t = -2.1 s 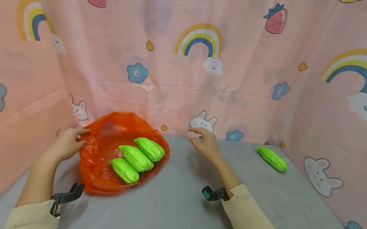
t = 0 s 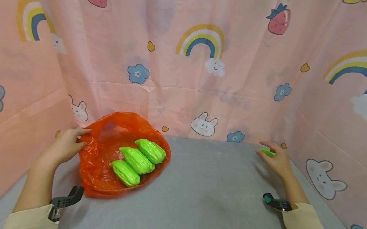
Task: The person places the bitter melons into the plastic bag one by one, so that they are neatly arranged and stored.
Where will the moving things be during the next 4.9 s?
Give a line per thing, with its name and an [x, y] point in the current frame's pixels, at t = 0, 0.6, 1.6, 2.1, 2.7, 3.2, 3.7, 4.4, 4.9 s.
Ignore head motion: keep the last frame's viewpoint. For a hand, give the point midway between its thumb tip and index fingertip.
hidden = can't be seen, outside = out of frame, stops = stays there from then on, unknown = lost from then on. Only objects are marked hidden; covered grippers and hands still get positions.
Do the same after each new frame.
green bitter melon: [272, 156] [272, 156] [272, 156] [274, 159] [275, 159] [270, 154] [259, 148] [244, 145] [235, 146]
right hand: [262, 146] [273, 146] [273, 152] [275, 153] [277, 153] [272, 147] [261, 140] [246, 138] [238, 138]

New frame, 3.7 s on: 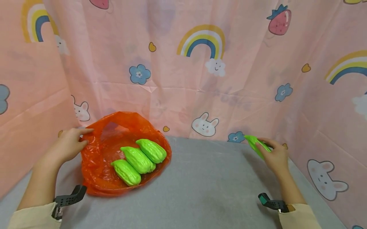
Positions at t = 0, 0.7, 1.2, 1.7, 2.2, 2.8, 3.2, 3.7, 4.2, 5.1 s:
green bitter melon: [259, 148] [244, 144] [235, 146] [217, 137] [197, 130] [167, 127] [155, 124] [150, 131] [146, 139] [144, 145]
right hand: [262, 140] [247, 138] [239, 138] [223, 129] [205, 122] [176, 118] [164, 116] [156, 124] [151, 130] [147, 136]

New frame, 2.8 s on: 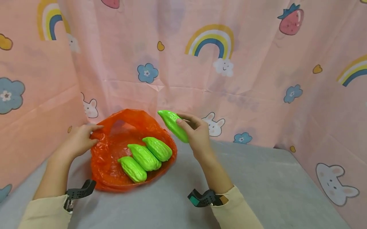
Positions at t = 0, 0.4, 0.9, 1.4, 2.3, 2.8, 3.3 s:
green bitter melon: [174, 126] [162, 123] [157, 130] [153, 137] [150, 143] [148, 145] [148, 145]
right hand: [183, 117] [171, 116] [163, 123] [157, 129] [153, 135] [153, 137] [151, 138]

